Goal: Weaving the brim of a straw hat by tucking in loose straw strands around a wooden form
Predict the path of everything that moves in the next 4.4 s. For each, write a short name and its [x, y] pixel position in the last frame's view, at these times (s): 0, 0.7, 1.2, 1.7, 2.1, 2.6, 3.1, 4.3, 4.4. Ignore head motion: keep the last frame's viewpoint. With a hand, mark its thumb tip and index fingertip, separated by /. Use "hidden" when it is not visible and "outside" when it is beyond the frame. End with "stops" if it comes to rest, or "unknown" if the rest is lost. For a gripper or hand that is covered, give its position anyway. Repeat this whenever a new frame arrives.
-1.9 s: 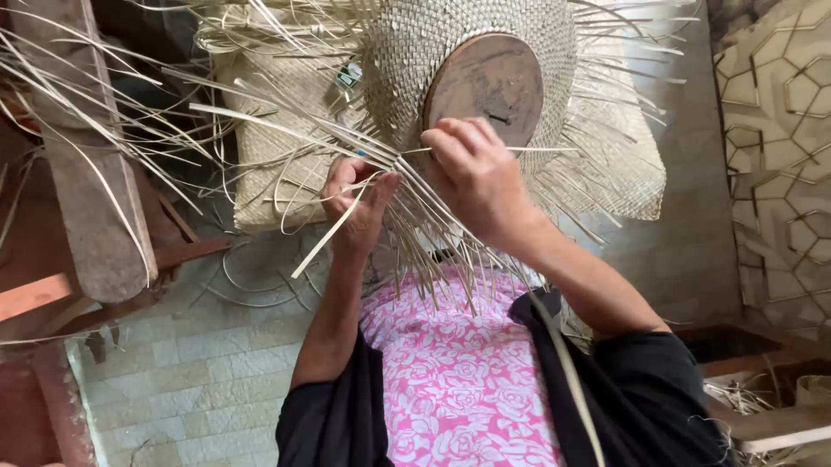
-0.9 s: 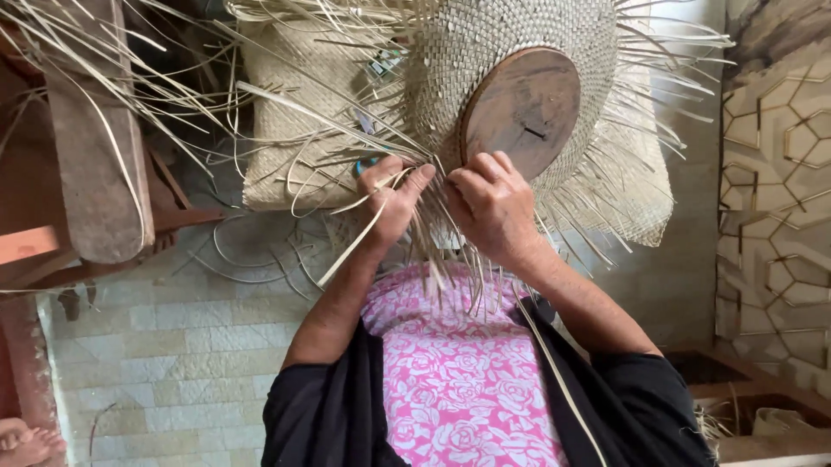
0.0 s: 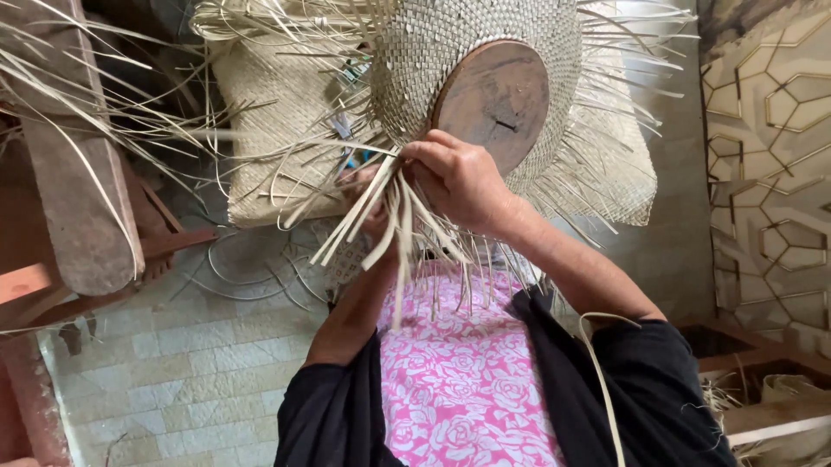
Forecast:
left hand: [385, 180]/[376, 166] [407, 163]/[385, 166] [385, 168]/[360, 160] [381, 192]/[379, 182] [379, 188]/[380, 177] [374, 184]/[370, 187] [376, 183]/[377, 174] [375, 170]/[382, 181] [382, 171]/[384, 182]
right hand: [412, 164]/[402, 157] [410, 184]/[412, 181] [347, 257]/[349, 254] [425, 187]/[439, 175] [429, 167]/[424, 156] [352, 172]/[370, 177] [353, 173]/[392, 167] [385, 186]/[392, 188] [391, 170]/[388, 175]

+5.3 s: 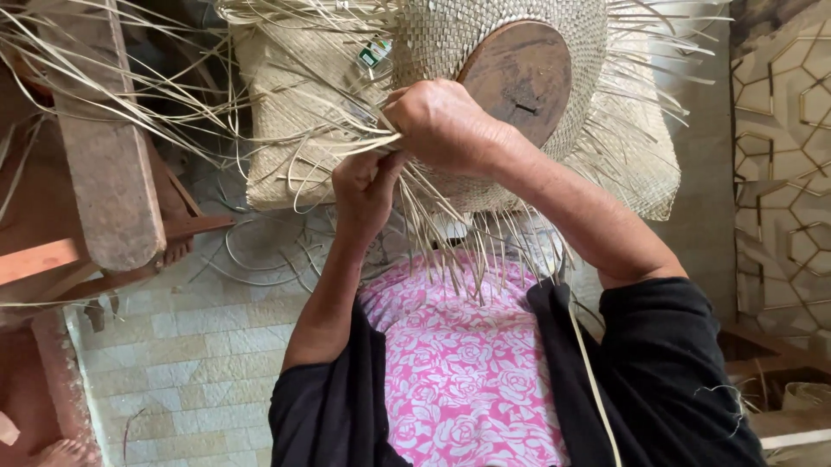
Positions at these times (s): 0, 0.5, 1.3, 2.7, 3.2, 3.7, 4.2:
left hand: [405, 151]/[394, 178] [406, 151]/[398, 163] [414, 158]/[408, 170] [414, 150]/[402, 178] [413, 147]/[413, 149] [413, 146]/[408, 159] [412, 141]/[412, 150]
right hand: [391, 126]/[410, 135] [398, 153]/[408, 161] [419, 117]/[419, 124] [398, 140]/[414, 146] [425, 154]/[422, 166] [395, 133]/[414, 142] [429, 147]/[431, 164]

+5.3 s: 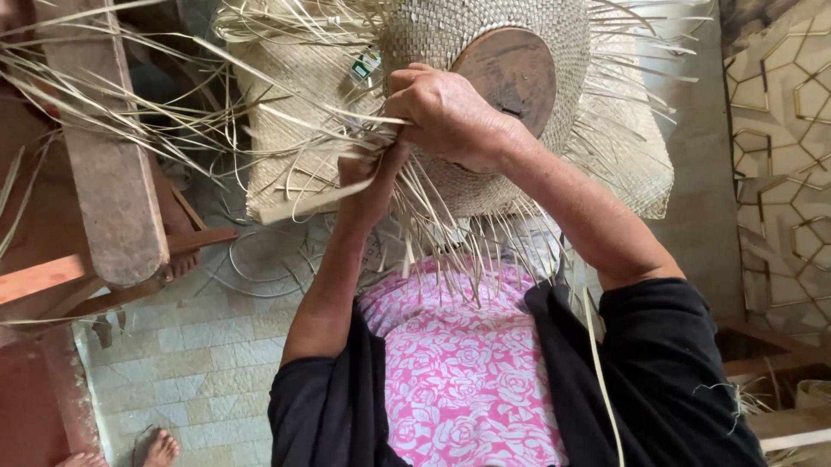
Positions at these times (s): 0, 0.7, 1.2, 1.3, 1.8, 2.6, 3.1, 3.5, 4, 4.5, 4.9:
left hand: [407, 146]/[404, 158] [410, 149]/[389, 154] [412, 156]/[391, 157] [410, 153]/[380, 159] [411, 150]/[403, 145] [414, 144]/[413, 151] [415, 148]/[408, 152] [401, 156]/[401, 151] [408, 150]/[407, 145] [405, 148]/[389, 148] [407, 142]/[399, 142]
right hand: [395, 130]/[408, 132] [412, 148]/[421, 137] [421, 147]/[424, 140] [428, 119]/[437, 119] [383, 113]/[402, 122] [392, 131]/[398, 141] [398, 129]/[421, 137] [383, 151]/[390, 148] [408, 133]/[407, 130] [444, 132]/[443, 135] [443, 130]/[443, 136]

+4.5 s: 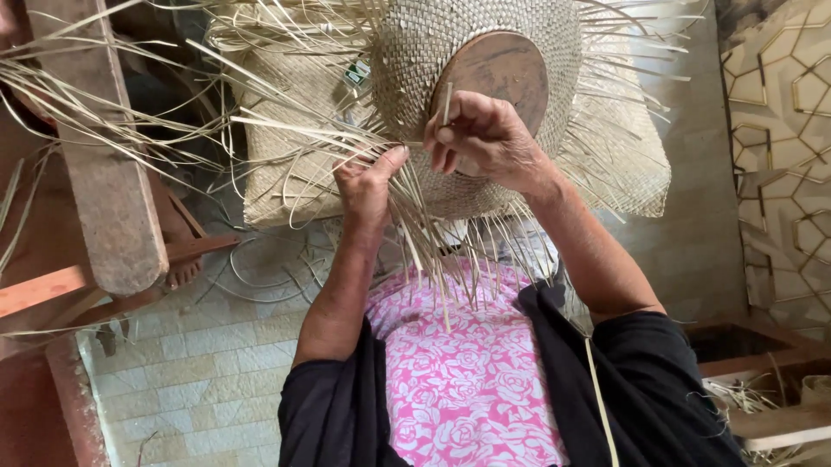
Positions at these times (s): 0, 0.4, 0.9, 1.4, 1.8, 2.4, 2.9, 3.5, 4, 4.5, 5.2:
left hand: [399, 152]/[383, 152] [400, 146]/[392, 146] [391, 152]/[373, 154] [395, 182]/[394, 172] [384, 179]/[381, 169] [380, 177]/[384, 176] [381, 168]/[369, 187] [378, 161]/[383, 159] [383, 165]/[382, 161] [386, 153]/[387, 168] [387, 164]/[380, 171]
right hand: [435, 136]/[435, 139] [434, 134]/[435, 140] [356, 230]/[358, 226] [415, 164]/[416, 179] [403, 171]/[414, 178] [357, 171]/[370, 166] [355, 163]/[387, 149] [383, 186]/[388, 183] [363, 156]/[376, 144] [394, 185]/[388, 183] [371, 150]/[374, 162]

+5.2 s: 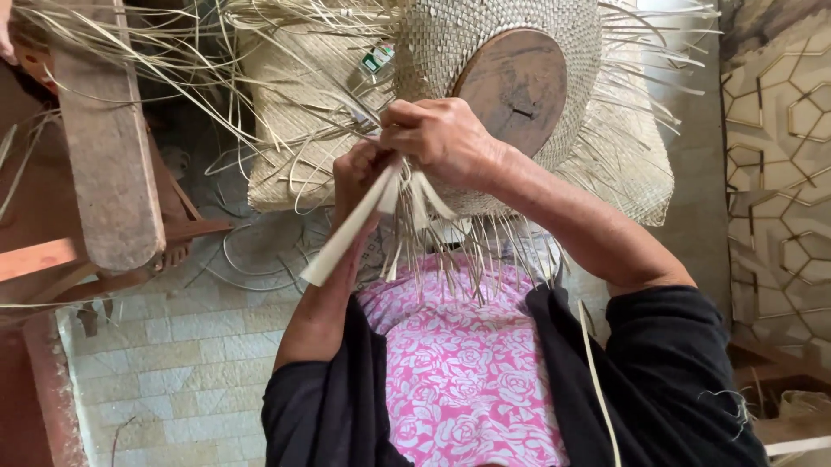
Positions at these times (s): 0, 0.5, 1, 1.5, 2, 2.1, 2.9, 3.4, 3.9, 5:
left hand: [404, 154]/[396, 161] [397, 152]/[395, 149] [402, 149]/[401, 148] [403, 146]/[400, 160] [395, 145]/[379, 176] [398, 138]/[389, 170] [416, 142]/[406, 159] [409, 145]/[392, 160] [413, 140]/[408, 153] [416, 143]/[381, 167]
right hand: [392, 138]/[393, 151] [389, 139]/[411, 139] [403, 160]/[401, 160] [387, 123]/[413, 132] [403, 145]/[415, 156] [412, 162]/[413, 167] [396, 137]/[421, 131] [424, 143]/[428, 161] [392, 120]/[409, 120] [400, 119]/[411, 126]

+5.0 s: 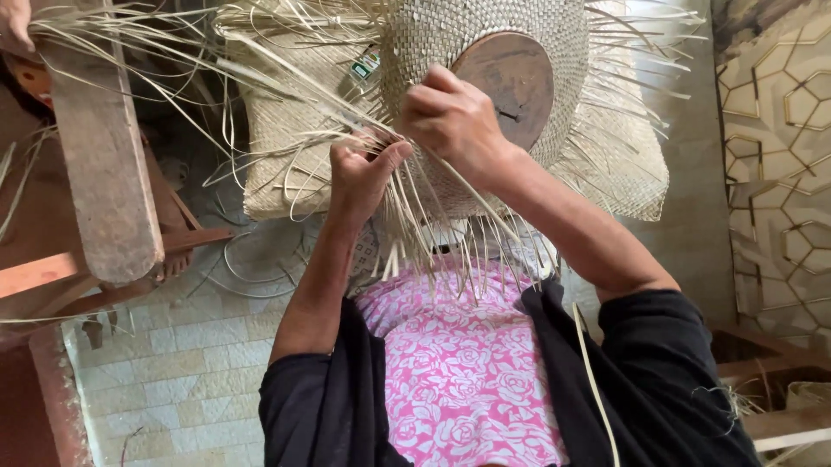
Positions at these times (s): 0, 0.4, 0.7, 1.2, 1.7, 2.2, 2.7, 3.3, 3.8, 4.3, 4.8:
left hand: [407, 147]/[374, 172] [408, 142]/[402, 145] [409, 142]/[399, 151] [404, 141]/[387, 150] [424, 149]/[402, 144] [409, 170]/[401, 167] [418, 157]/[397, 149] [404, 156]/[393, 146] [412, 162]/[404, 162] [403, 161]/[397, 160] [408, 167]/[393, 166]
right hand: [389, 124]/[401, 130] [376, 120]/[382, 125] [388, 115]/[393, 124] [439, 179]/[441, 189] [494, 110]/[522, 138] [513, 84]/[514, 121] [426, 181]/[447, 160] [434, 194]/[424, 187] [417, 161]/[404, 150] [414, 176]/[413, 169] [374, 232]/[366, 230]

